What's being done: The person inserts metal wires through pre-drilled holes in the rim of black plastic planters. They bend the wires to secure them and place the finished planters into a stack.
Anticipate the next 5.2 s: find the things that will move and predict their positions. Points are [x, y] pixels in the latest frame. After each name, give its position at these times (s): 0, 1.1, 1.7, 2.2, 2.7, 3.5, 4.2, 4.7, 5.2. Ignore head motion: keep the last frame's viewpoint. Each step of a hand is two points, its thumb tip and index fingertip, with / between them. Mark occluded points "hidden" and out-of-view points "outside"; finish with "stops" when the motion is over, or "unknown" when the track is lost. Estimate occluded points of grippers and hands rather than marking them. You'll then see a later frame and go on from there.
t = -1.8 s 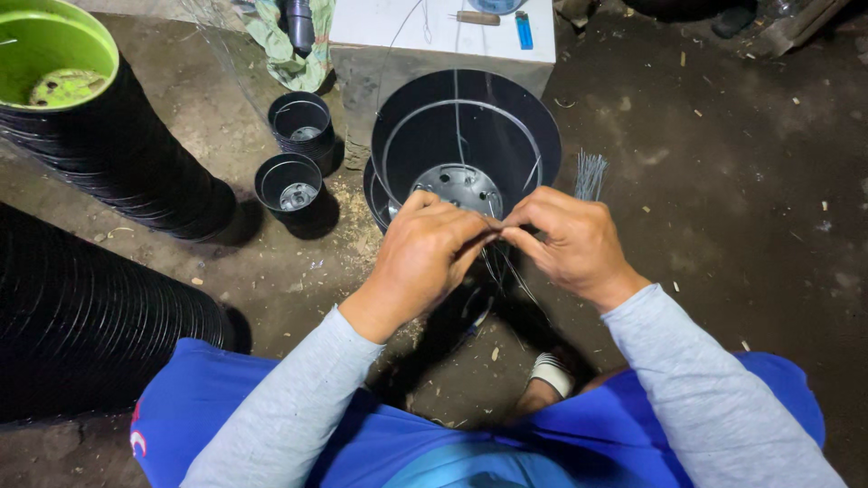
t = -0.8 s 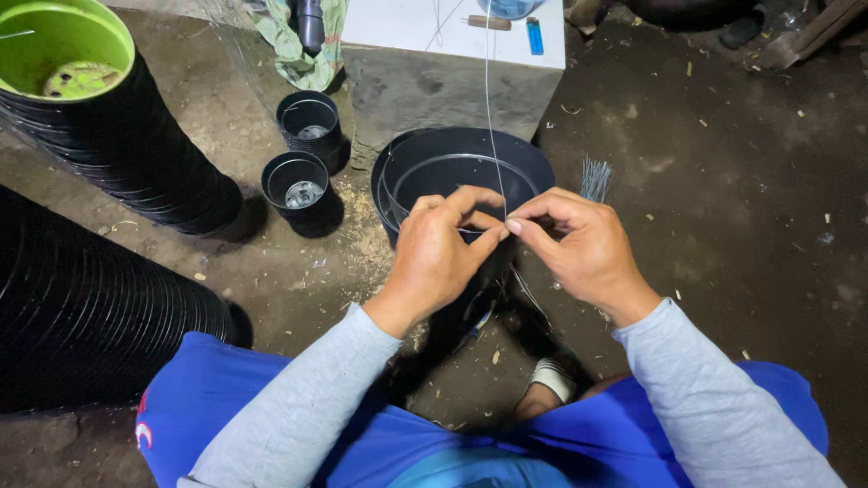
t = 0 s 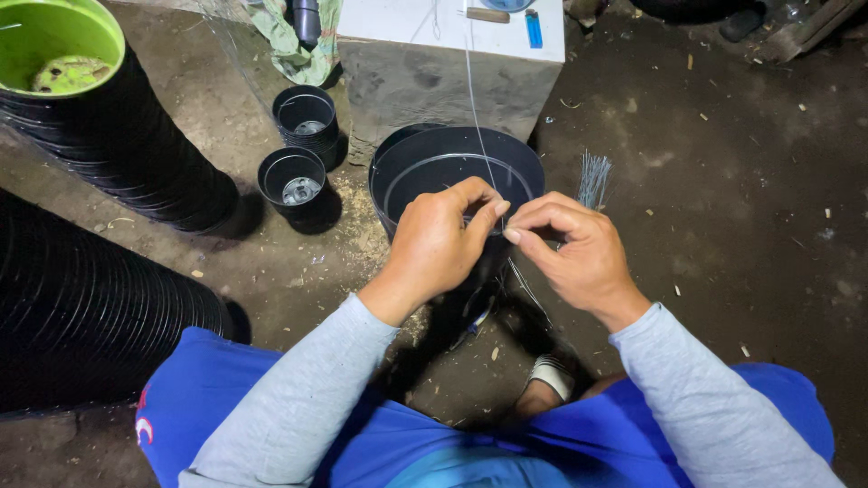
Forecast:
black plastic planter: [458, 179] [451, 177] [409, 241] [359, 296] [315, 350] outside outside hidden hidden
looped metal wire hanger: [473, 108] [455, 91] [354, 172] [348, 208] [329, 182] outside hidden hidden hidden
left hand: [505, 205]/[496, 205] [486, 214]/[486, 210] [280, 85]/[281, 29] [284, 145]/[310, 129] [185, 173]/[237, 156] outside outside unknown
right hand: [513, 233]/[515, 229] [491, 247]/[491, 234] [490, 290]/[487, 277] [461, 326]/[452, 320] [486, 339]/[468, 315] outside outside [417, 332]/[409, 314] [529, 309]/[537, 308]

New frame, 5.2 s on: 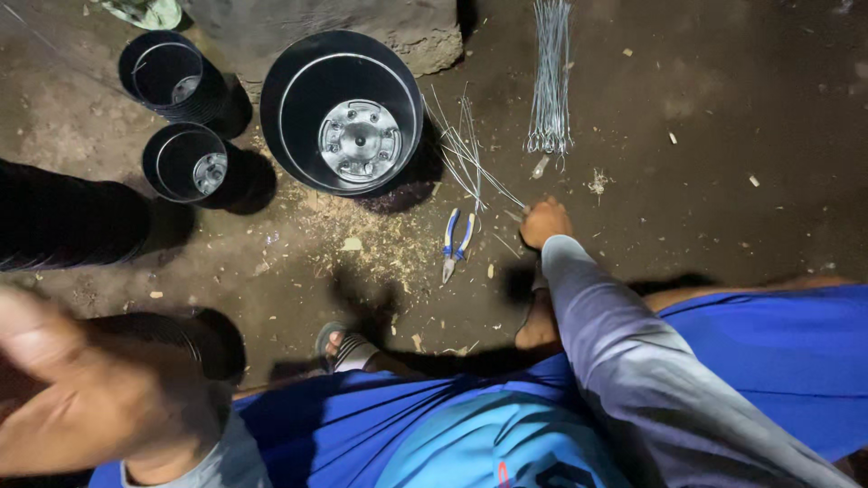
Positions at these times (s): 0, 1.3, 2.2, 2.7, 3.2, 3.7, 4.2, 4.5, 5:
looped metal wire hanger: [481, 169] [531, 166] [505, 208] [430, 278] [430, 288] [447, 302] [442, 293] [427, 273] [409, 213]
left hand: [39, 304]/outside [212, 189]/[123, 160] [470, 223]/[462, 188] [465, 219]/[472, 204] [459, 222]/[468, 213] [458, 226]/[469, 222] [451, 218]/[458, 217] [435, 196]/[440, 193] [411, 184]/[418, 181]
right hand: [515, 213]/[525, 208] [543, 123]/[529, 105] [539, 164]/[524, 139] [483, 180]/[469, 169] [473, 195]/[466, 202] [478, 202]/[474, 205] [475, 191]/[470, 183] [464, 202]/[451, 184] [464, 178]/[450, 167]

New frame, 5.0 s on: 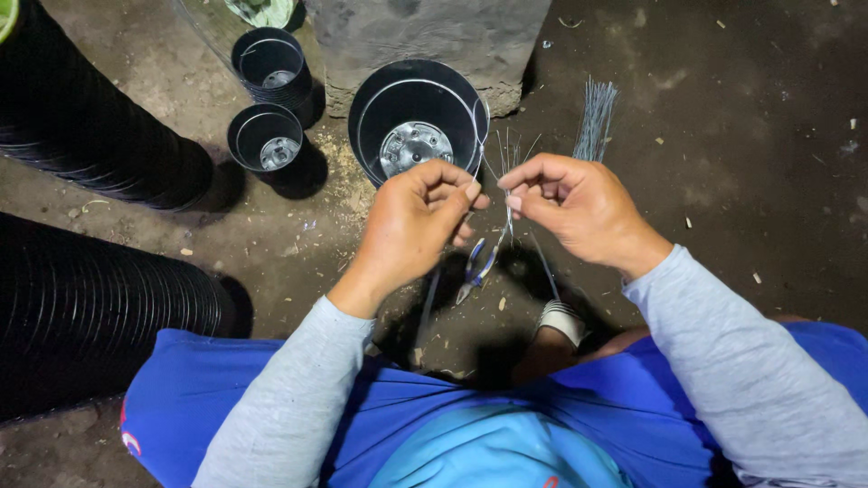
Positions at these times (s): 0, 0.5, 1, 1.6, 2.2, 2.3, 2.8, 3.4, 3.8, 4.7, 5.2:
black plastic planter: [418, 125] [418, 125] [418, 125] [418, 125] [418, 125] [418, 125] [418, 125] [417, 129] [423, 126] [437, 121] [434, 124]
looped metal wire hanger: [481, 203] [407, 146] [405, 162] [442, 114] [484, 13] [480, 8] [504, 18] [531, 33] [530, 40] [501, 18] outside
left hand: [472, 191]/[476, 191] [398, 132]/[397, 123] [401, 148]/[383, 117] [493, 227]/[484, 174] [370, 123]/[412, 126] [375, 122]/[404, 121] [427, 191]/[442, 181] [384, 175]/[388, 177] [399, 187]/[408, 191] [469, 177]/[461, 177] [460, 166]/[460, 165]
right hand: [514, 199]/[503, 188] [469, 299]/[485, 287] [484, 250]/[494, 242] [506, 219]/[499, 211] [542, 192]/[537, 183] [544, 191]/[540, 182] [547, 180]/[543, 173] [564, 169]/[558, 163] [563, 169]/[557, 160] [555, 160]/[545, 150] [537, 154]/[529, 138]

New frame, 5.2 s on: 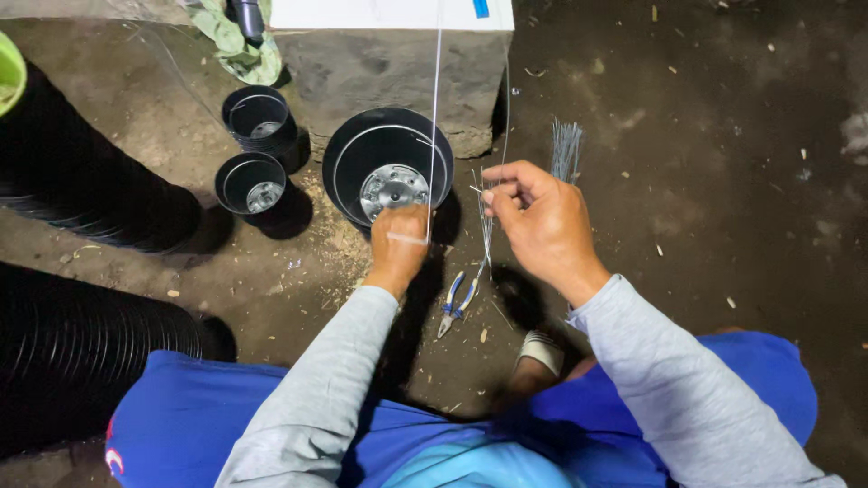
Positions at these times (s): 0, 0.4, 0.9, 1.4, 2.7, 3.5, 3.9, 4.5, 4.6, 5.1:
black plastic planter: [388, 171] [384, 151] [430, 234] [423, 235] [455, 285] [444, 244] [444, 256] [442, 273] stops
looped metal wire hanger: [438, 61] [402, 49] [347, 66] [312, 77] [426, 124] [450, 172] [434, 92] [456, 116] [434, 122] [446, 124]
left hand: [431, 205]/[431, 204] [422, 162]/[414, 155] [405, 188]/[419, 180] [408, 197]/[415, 186] [454, 232]/[449, 223] [442, 268]/[446, 265] [466, 261]/[455, 241] [473, 254]/[474, 250] [470, 252]/[470, 249] [472, 239]/[468, 235]
right hand: [494, 193]/[486, 179] [471, 162]/[470, 141] [439, 183]/[437, 159] [433, 191]/[428, 169] [460, 239]/[468, 232] [461, 273]/[468, 265] [476, 276]/[482, 252] [490, 267]/[490, 260] stops

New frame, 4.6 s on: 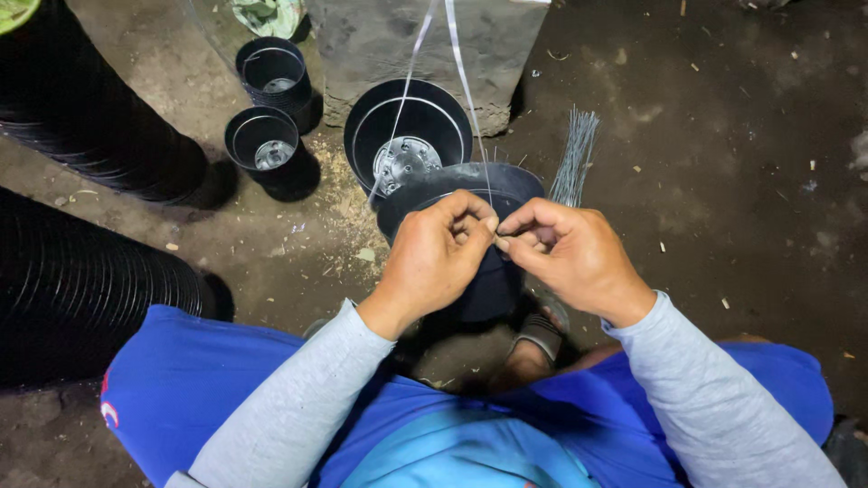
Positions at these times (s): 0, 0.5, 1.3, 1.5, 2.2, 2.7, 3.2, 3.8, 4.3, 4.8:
black plastic planter: [468, 244] [467, 240] [461, 291] [457, 271] [501, 268] [518, 287] [484, 230] [505, 264] [503, 264] [470, 243]
looped metal wire hanger: [465, 88] [478, 92] [501, 84] [545, 70] [522, 52] [497, 75] [440, 78] [510, 92] [525, 93] [520, 99]
left hand: [489, 225]/[488, 223] [491, 213]/[488, 209] [504, 234]/[500, 221] [508, 241]/[503, 228] [440, 212]/[434, 213] [468, 246]/[476, 254] [497, 225]/[500, 228] [481, 225]/[489, 201] [480, 228]/[488, 219] [471, 252]/[481, 238]
right hand: [506, 242]/[506, 234] [502, 240]/[505, 237] [508, 264]/[502, 258] [505, 264]/[500, 266] [600, 235]/[593, 238] [620, 189]/[606, 170] [501, 246]/[493, 245] [540, 216]/[545, 217] [552, 212]/[552, 213] [558, 212]/[547, 217]

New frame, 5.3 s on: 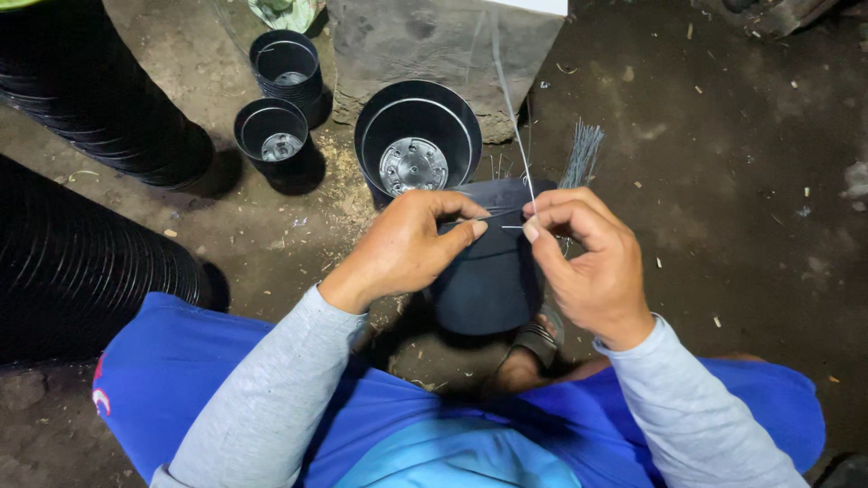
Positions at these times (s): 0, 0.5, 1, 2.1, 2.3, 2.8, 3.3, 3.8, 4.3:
black plastic planter: [488, 260] [486, 268] [482, 275] [487, 231] [497, 210] [481, 273] [488, 251] [480, 240] [468, 251]
looped metal wire hanger: [509, 102] [501, 105] [487, 111] [523, 120] [539, 117] [520, 116] [539, 112] [478, 95] [489, 94]
left hand: [480, 231]/[482, 222] [481, 233]/[482, 223] [485, 232]/[486, 223] [503, 252]/[498, 249] [507, 252]/[503, 248] [509, 246]/[496, 207] [511, 254]/[517, 213] [503, 216]/[501, 222] [503, 226]/[498, 220]
right hand: [533, 229]/[534, 225] [528, 227]/[533, 224] [516, 234]/[524, 228] [510, 261]/[516, 249] [509, 260]/[517, 250] [522, 263]/[519, 236] [524, 245]/[523, 247] [515, 250]/[517, 241] [501, 250]/[515, 245]

